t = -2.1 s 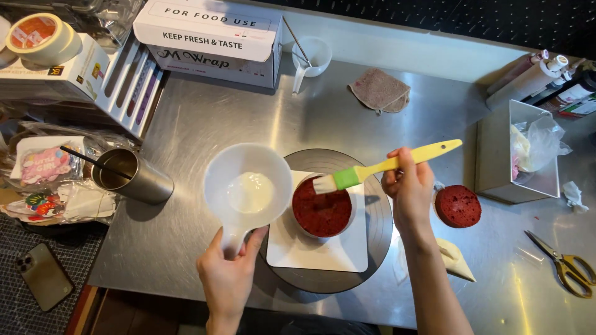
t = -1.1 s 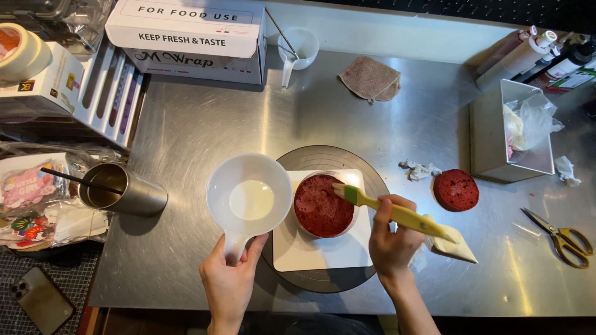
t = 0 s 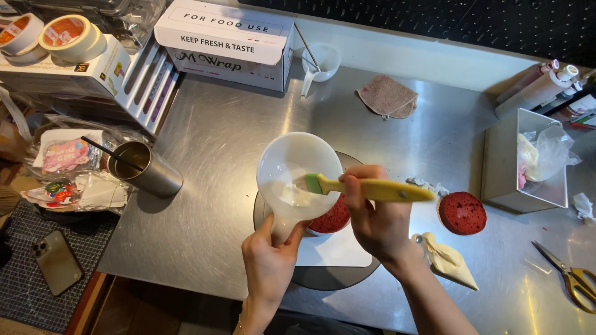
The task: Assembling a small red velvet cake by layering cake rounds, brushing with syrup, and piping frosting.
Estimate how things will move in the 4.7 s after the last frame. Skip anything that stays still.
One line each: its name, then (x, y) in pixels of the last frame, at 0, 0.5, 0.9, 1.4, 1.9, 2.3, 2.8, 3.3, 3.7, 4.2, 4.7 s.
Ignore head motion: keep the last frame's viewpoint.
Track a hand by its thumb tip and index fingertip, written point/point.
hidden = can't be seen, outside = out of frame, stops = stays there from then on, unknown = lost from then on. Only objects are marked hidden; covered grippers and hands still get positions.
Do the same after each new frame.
translucent plastic measuring cup: (298, 179) (244, 184) (240, 193) (235, 192) (245, 170) (280, 161) (283, 170) (254, 179) (232, 180) (208, 189) (222, 158)
yellow and green pastry brush: (361, 189) (367, 212) (378, 217) (390, 205) (378, 218) (346, 173) (382, 162) (379, 190) (369, 174) (278, 186) (224, 173)
left hand: (305, 222)/(284, 236) (258, 223)/(240, 249) (254, 233)/(234, 260) (247, 232)/(227, 258) (248, 211)/(227, 226) (279, 205)/(253, 205) (284, 214)/(253, 222) (265, 223)/(243, 241) (243, 223)/(220, 246) (217, 223)/(199, 240) (231, 181)/(222, 194)
right hand: (352, 182)/(346, 180) (373, 199)/(363, 206) (381, 201)/(369, 211) (387, 191)/(377, 198) (373, 202)/(367, 205) (324, 157)/(318, 168) (366, 142)/(353, 153) (370, 172)/(365, 186) (352, 161)/(353, 176) (266, 179)/(261, 179) (395, 298)/(387, 278)

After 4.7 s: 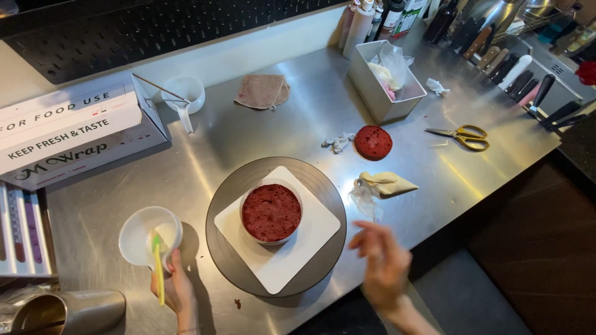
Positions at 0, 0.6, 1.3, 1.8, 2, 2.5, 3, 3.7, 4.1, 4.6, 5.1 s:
translucent plastic measuring cup: (150, 238) (154, 225) stops
piping bag of cream frosting: (384, 184) (375, 184) (420, 211) (342, 180) (303, 162) (286, 172) (279, 174) (287, 168) (292, 163) (287, 159) (280, 159)
round dark cake turntable: (276, 226) (276, 226) (276, 226) (276, 226) (276, 226) (280, 221) (281, 221) (282, 221) (279, 221) (288, 224) (282, 223)
left hand: (175, 253)/(176, 271) (193, 310)/(174, 322) (372, 123)/(388, 151) (375, 210)/(383, 176) (233, 268)/(218, 258) (253, 287)/(247, 276) (267, 300)/(256, 285) (274, 308)/(266, 289) (250, 301)/(233, 278) (276, 318)/(272, 300) (247, 304)/(245, 284)
right hand: (372, 234)/(356, 224) (372, 185)/(373, 177) (434, 242)/(447, 273) (331, 167)/(327, 147) (282, 151)/(281, 175) (261, 170)/(273, 194) (262, 167)/(269, 194) (270, 158)/(277, 187) (274, 152)/(279, 183) (272, 148)/(278, 180) (263, 148)/(269, 179)

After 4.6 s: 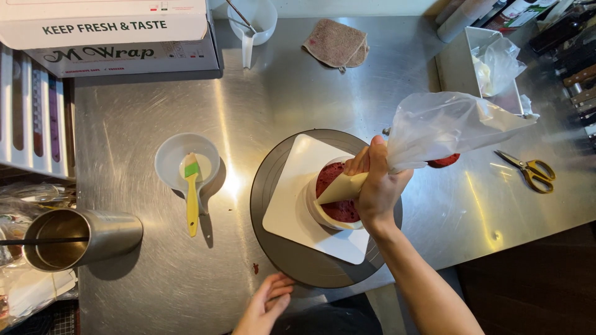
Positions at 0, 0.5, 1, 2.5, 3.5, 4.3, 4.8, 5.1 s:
piping bag of cream frosting: (389, 156) (382, 155) (377, 157) (411, 185) (389, 160) (386, 163) (395, 185) (366, 180)
left hand: (288, 297)/(287, 276) (267, 279)/(268, 256) (293, 295)/(288, 270) (302, 302)/(302, 279) (284, 296)/(281, 267) (273, 280)/(271, 254) (260, 280)/(263, 255) (262, 279)/(265, 255)
right hand: (376, 137)/(368, 176) (368, 134)/(358, 172) (365, 136)/(355, 175) (403, 168)/(398, 180) (377, 136)/(372, 167) (376, 139)/(369, 170) (375, 172)/(385, 186) (356, 178)/(346, 158)

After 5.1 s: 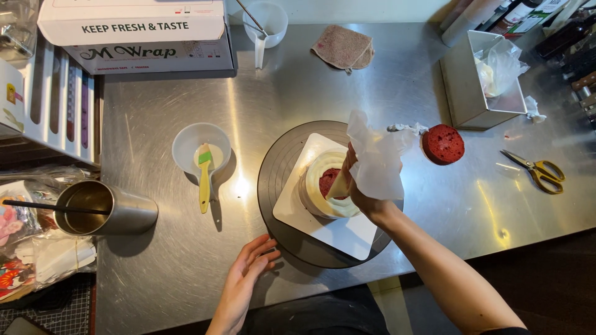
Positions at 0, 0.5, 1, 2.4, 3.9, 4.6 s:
piping bag of cream frosting: (367, 167) (382, 142) (360, 164) (356, 150) (502, 173) (502, 173)
red velvet cake round: (443, 144) (443, 144) (443, 144) (443, 144) (443, 144) (471, 151)
left hand: (264, 256)/(268, 236) (264, 256)/(270, 238) (261, 245)/(264, 227) (261, 244)/(258, 223) (461, 204)/(446, 190) (470, 149)/(456, 144)
right hand: (357, 167)/(348, 147) (372, 138)/(374, 140) (395, 155)/(363, 144) (359, 148)/(370, 161) (526, 215)/(526, 205) (552, 187)/(560, 170)

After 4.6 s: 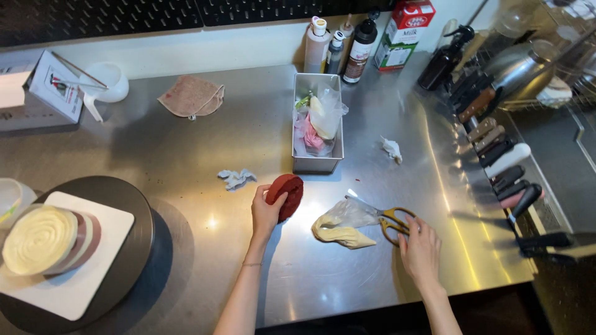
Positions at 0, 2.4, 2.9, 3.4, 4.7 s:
red velvet cake round: (284, 196) hidden hidden (267, 207) (267, 207)
yellow-handled scissors: (387, 220) hidden hidden (422, 169) (422, 169)
clear textured drinking glass: hidden outside outside outside (264, 200)
right hand: (400, 236)/(408, 217) outside outside outside (267, 213)/(254, 181)

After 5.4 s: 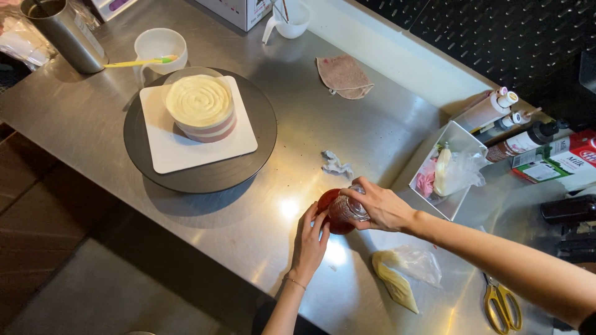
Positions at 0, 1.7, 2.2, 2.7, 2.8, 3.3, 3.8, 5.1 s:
red velvet cake round: (337, 211) (312, 218) (331, 222) (274, 156) (228, 112) outside (205, 79) (199, 97)
clear textured drinking glass: (346, 207) hidden (471, 285) stops
left hand: (330, 223)/(328, 212) (312, 202)/(302, 205) (337, 212)/(323, 203) (262, 138)/(258, 127) (213, 96)/(206, 81) outside (190, 51)/(203, 48) (198, 75)/(200, 69)

